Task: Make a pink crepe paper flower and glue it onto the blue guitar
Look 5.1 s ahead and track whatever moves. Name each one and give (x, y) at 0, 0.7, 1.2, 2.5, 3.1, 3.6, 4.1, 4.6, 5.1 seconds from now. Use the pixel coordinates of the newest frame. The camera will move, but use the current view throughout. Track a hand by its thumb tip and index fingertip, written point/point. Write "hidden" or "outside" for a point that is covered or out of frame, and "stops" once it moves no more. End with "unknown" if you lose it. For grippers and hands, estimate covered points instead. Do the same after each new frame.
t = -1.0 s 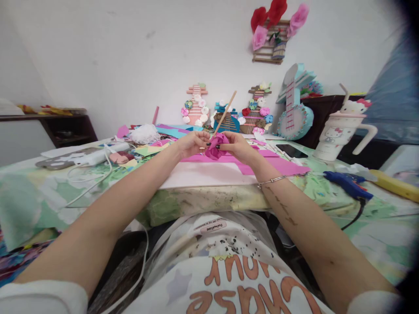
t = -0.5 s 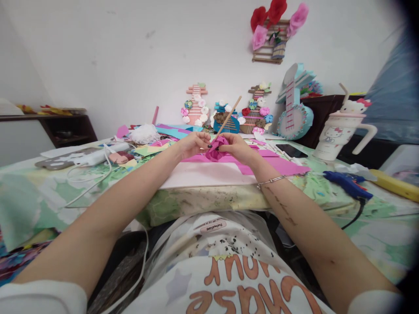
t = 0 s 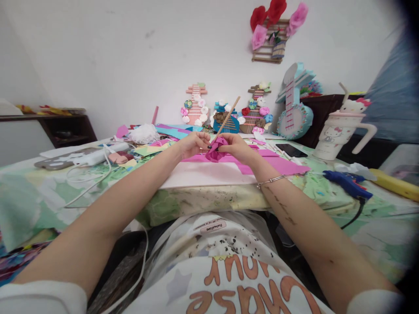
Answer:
pink crepe paper flower: (217, 148) (218, 149) (220, 146) (238, 132) (215, 150) (218, 146) (215, 149) (217, 149) (219, 149)
thin wooden stick: (225, 121) (225, 122) (231, 117) (208, 151) (207, 164) (207, 164) (207, 164) (207, 164) (242, 227)
left hand: (207, 150)/(209, 141) (208, 151)/(211, 143) (214, 148)/(213, 145) (187, 151)/(186, 142) (213, 144)/(215, 140) (212, 151)/(219, 140) (214, 145)/(216, 143) (253, 185)/(235, 184) (222, 227)/(226, 237)
right hand: (218, 151)/(216, 143) (218, 152)/(215, 144) (221, 148)/(219, 140) (239, 133)/(242, 129) (219, 154)/(219, 142) (223, 150)/(221, 139) (221, 153)/(219, 143) unknown

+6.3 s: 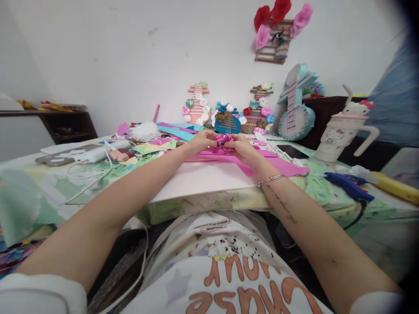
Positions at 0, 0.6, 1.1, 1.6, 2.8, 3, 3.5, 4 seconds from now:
left hand: (219, 147)/(223, 140) (219, 143)/(220, 139) (216, 147)/(222, 135) (215, 146)/(221, 130) (219, 144)/(222, 137) stops

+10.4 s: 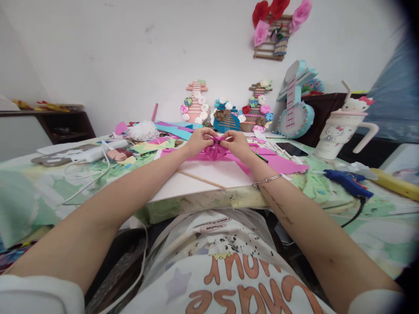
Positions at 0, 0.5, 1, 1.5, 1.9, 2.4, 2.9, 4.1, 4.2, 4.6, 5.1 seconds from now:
left hand: (215, 143)/(216, 139) (215, 145)/(216, 142) (216, 144)/(216, 135) (219, 147)/(218, 135) (222, 150)/(220, 134) (222, 148)/(221, 136) (222, 148)/(221, 136) (221, 141)/(218, 140) (221, 139)/(218, 139) (219, 138)/(217, 137) (217, 139)/(215, 139)

